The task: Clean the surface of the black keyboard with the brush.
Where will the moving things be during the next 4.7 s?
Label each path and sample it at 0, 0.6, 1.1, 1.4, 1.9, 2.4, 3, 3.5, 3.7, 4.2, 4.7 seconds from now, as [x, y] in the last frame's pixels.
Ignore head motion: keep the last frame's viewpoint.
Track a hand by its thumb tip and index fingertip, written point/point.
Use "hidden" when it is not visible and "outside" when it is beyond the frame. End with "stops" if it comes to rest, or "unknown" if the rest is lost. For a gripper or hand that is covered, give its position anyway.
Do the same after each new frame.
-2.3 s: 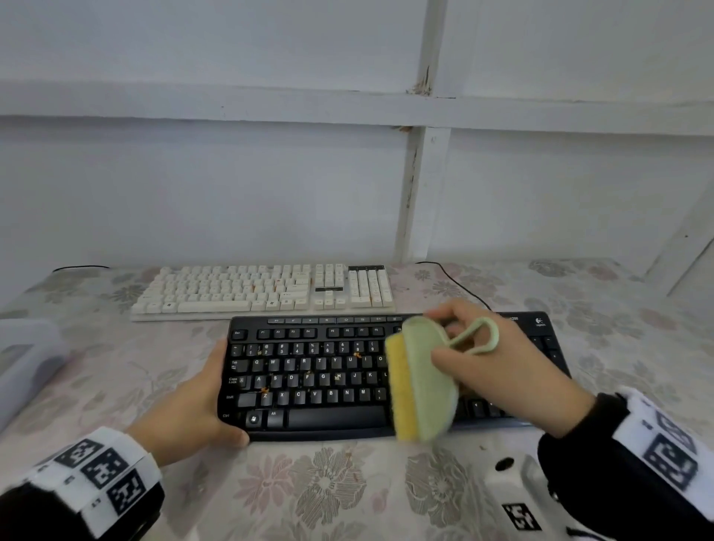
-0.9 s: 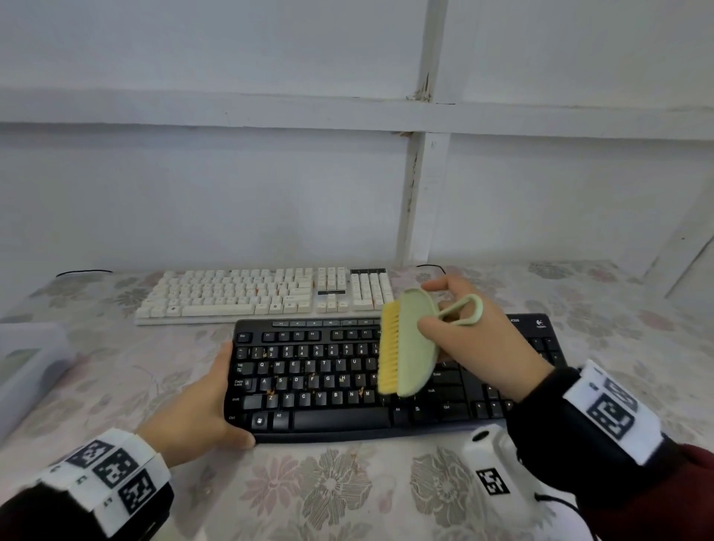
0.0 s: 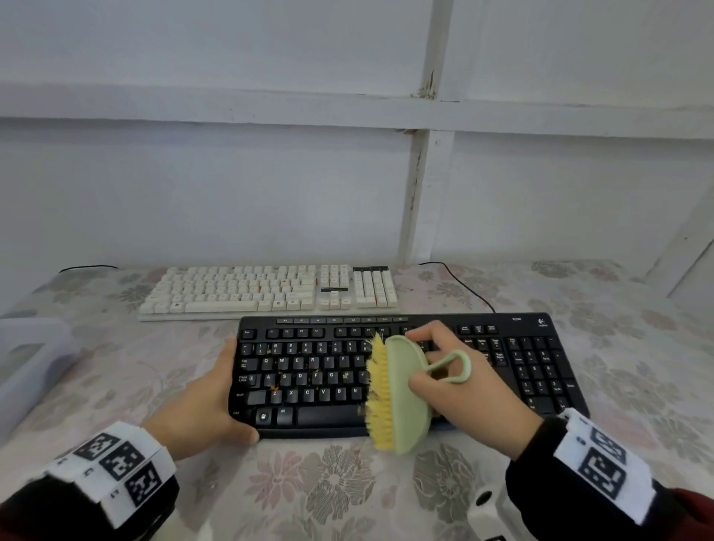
pale green brush with yellow bristles: [402, 392] [382, 350] [392, 335] [381, 387] [379, 359] [373, 318] [358, 356] [355, 402] [357, 336] [354, 363] [334, 382]
right hand: [413, 374]/[399, 347] [392, 332]/[382, 304] [402, 317]/[394, 288] [388, 366]/[376, 340] [389, 337]/[380, 313] [383, 297]/[377, 271] [364, 323]/[357, 303] [354, 366]/[346, 346] [368, 313]/[361, 288] [359, 335]/[351, 309] [330, 364]/[327, 331]

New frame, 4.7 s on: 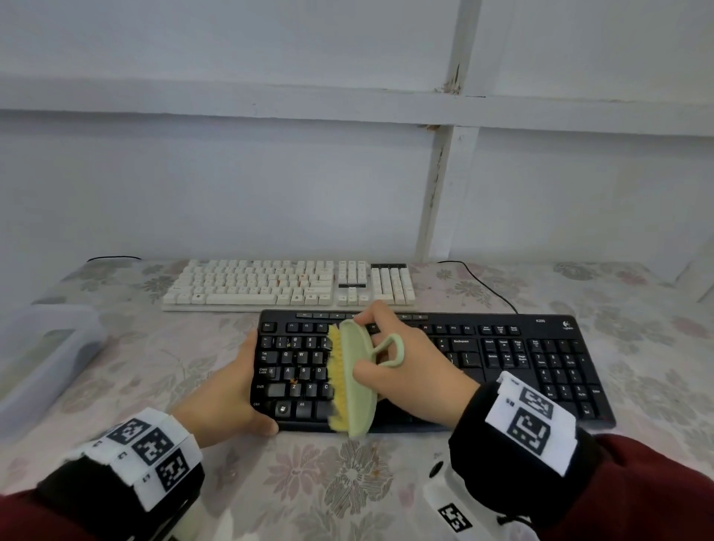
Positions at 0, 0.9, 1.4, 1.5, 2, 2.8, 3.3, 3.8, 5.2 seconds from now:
pale green brush with yellow bristles: [355, 377] [350, 394] [344, 391] [345, 405] [322, 358] [318, 400] [330, 309] [321, 365] [301, 338]
right hand: [352, 359]/[349, 326] [352, 362]/[334, 330] [346, 374]/[332, 336] [347, 378]/[329, 344] [318, 346]/[314, 305] [312, 384]/[306, 344] [335, 300]/[336, 263] [327, 344]/[317, 309] [304, 327]/[296, 286]

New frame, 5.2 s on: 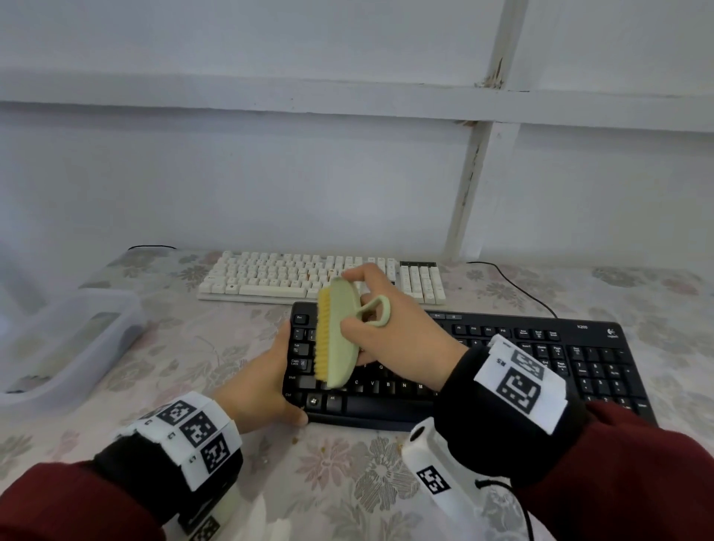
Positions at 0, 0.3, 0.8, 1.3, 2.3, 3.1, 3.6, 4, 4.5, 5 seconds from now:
pale green brush with yellow bristles: [338, 332] [323, 375] [344, 294] [322, 400] [386, 277] [326, 292] [367, 296] [353, 296] [390, 303] [455, 305]
right hand: [341, 321]/[334, 280] [321, 366]/[313, 321] [350, 283]/[349, 242] [315, 379]/[302, 342] [383, 264]/[385, 256] [324, 265]/[323, 284] [368, 273]/[366, 285] [361, 271]/[360, 291] [399, 275]/[395, 287] [468, 282]/[459, 285]

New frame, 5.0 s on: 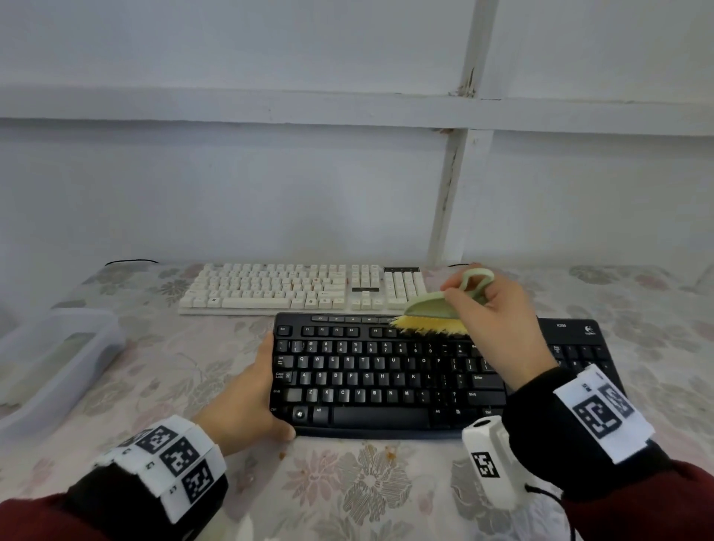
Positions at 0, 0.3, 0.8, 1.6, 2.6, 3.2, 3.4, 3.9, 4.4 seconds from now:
pale green brush with yellow bristles: [436, 311] [432, 310] [480, 314] [316, 322] [379, 320] [413, 328] [454, 327] [516, 316] [551, 324]
right hand: [447, 288]/[439, 292] [444, 288]/[442, 297] [492, 294]/[488, 298] [322, 305]/[322, 312] [391, 298]/[384, 306] [430, 314]/[425, 318] [468, 312]/[465, 313] [532, 300]/[527, 298] [568, 311]/[564, 315]

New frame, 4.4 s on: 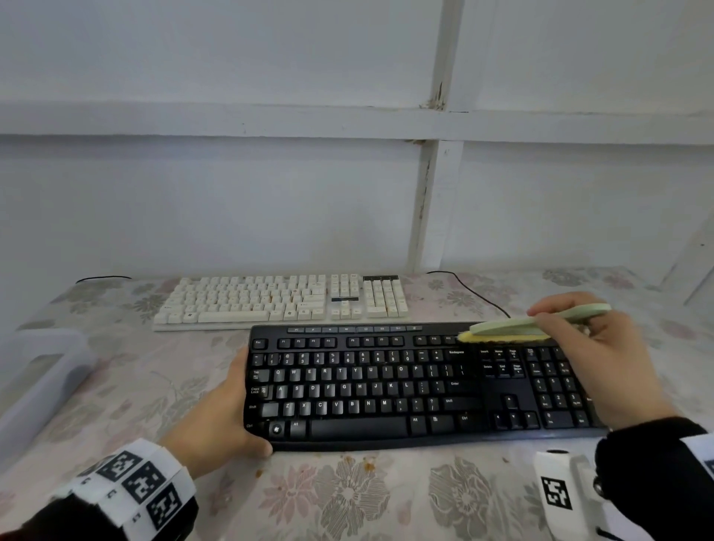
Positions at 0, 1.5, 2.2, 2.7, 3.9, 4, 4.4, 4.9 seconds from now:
pale green brush with yellow bristles: [519, 328] [291, 361] [304, 360] [356, 359] [455, 352] [474, 352] [501, 353] [531, 346]
right hand: [534, 315]/[530, 319] [300, 343]/[293, 341] [307, 348]/[297, 355] [365, 347]/[358, 355] [470, 343]/[467, 349] [491, 340]/[488, 342] [517, 336]/[516, 343] [548, 332]/[546, 332]

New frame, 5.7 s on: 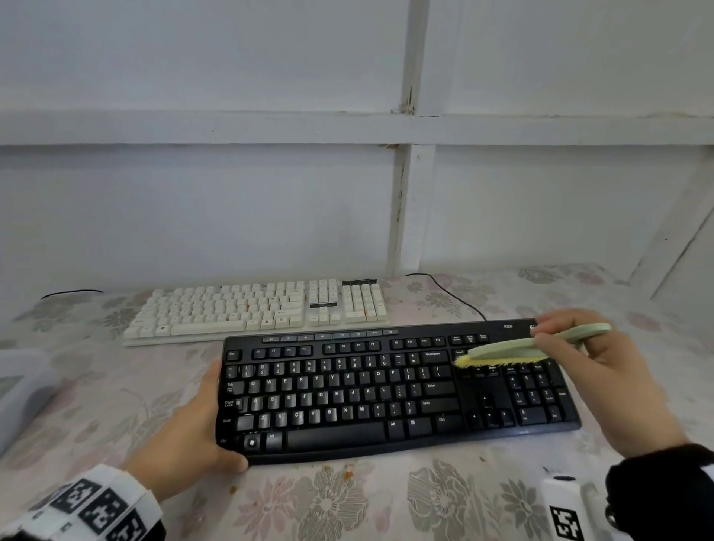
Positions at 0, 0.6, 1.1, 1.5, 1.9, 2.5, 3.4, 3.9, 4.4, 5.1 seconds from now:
pale green brush with yellow bristles: [517, 351] [582, 346] [309, 372] [246, 391] [259, 385] [302, 383] [364, 384] [423, 374] [464, 366] [508, 368]
right hand: [535, 336]/[536, 336] [598, 331]/[593, 323] [314, 361]/[312, 371] [253, 382]/[250, 382] [266, 374]/[263, 378] [309, 377]/[304, 389] [373, 375]/[369, 366] [435, 366]/[432, 363] [474, 356]/[471, 358] [525, 355]/[524, 354]

